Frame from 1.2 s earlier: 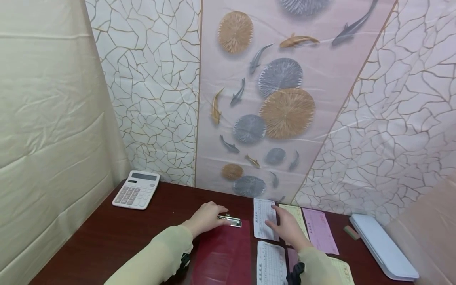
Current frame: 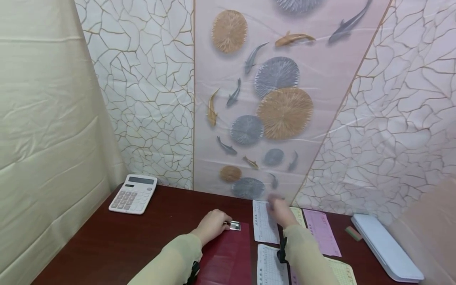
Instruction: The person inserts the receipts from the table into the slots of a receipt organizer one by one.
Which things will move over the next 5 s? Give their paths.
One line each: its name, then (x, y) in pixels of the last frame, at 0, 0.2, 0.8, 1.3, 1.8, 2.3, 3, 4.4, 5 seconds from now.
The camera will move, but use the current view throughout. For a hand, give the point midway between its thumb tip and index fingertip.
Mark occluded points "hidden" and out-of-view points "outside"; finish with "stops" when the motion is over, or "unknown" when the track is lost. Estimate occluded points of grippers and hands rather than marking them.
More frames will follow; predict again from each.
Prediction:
white paper receipt: (265, 222) (265, 222) (262, 224) (263, 224) (258, 223) (260, 224) (261, 222) (266, 224) (256, 238)
right hand: (273, 204) (272, 206) (270, 204) (272, 205) (270, 203) (269, 203) (276, 205) (291, 223) (282, 237)

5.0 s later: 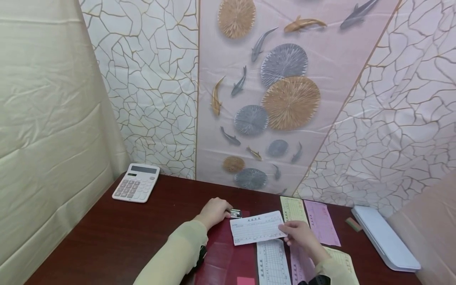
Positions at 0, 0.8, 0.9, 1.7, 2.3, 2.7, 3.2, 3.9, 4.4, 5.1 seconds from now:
white paper receipt: (258, 227) (238, 231) (237, 231) (231, 230) (230, 230) (230, 230) (231, 225) stops
right hand: (283, 226) (263, 230) (261, 230) (253, 228) (250, 228) (251, 227) (251, 224) (250, 223) (252, 222) (261, 223)

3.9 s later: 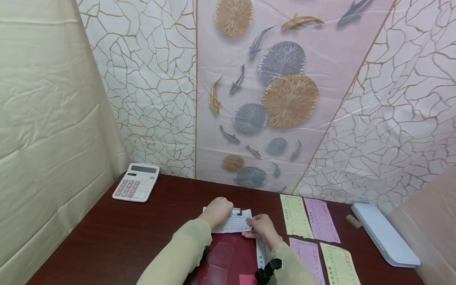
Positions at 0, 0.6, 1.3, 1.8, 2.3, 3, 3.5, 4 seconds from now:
right hand: (251, 221) (253, 220) (261, 220) (281, 214) (291, 209) (298, 203) stops

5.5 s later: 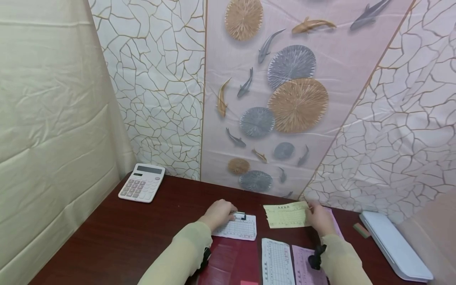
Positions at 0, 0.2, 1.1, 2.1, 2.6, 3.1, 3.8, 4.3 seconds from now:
yellow paper receipt: (288, 215) (288, 214) (287, 213) (272, 227) (260, 233) (261, 237) (248, 236) (237, 236)
right hand: (311, 208) (310, 207) (311, 214) (297, 226) (285, 230) (286, 233) (273, 231) (261, 230)

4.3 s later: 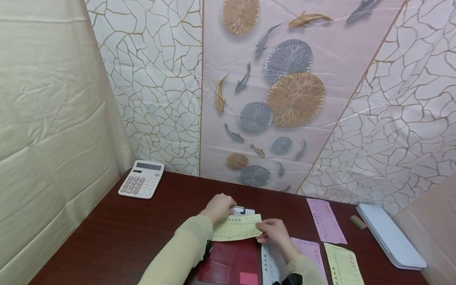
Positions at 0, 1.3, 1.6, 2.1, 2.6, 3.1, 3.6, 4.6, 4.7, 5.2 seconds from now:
right hand: (260, 224) (256, 224) (255, 224) (253, 222) (253, 222) (254, 221) (254, 217) (255, 214) (256, 214) (266, 214)

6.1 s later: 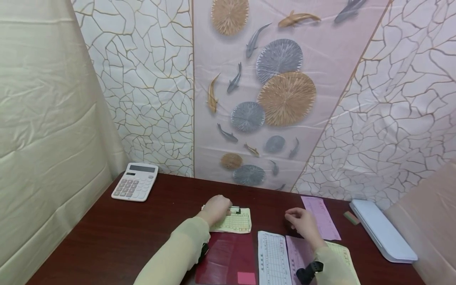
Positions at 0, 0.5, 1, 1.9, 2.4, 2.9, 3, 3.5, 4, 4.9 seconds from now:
pink paper receipt: (321, 218) (321, 218) (321, 218) (312, 213) (311, 214) (307, 213) (306, 212) (303, 210) (303, 208) (308, 210)
right hand: (290, 214) (306, 210) (316, 206) (316, 198) (317, 201) (321, 203) (322, 204) (325, 210) (328, 210) (332, 212)

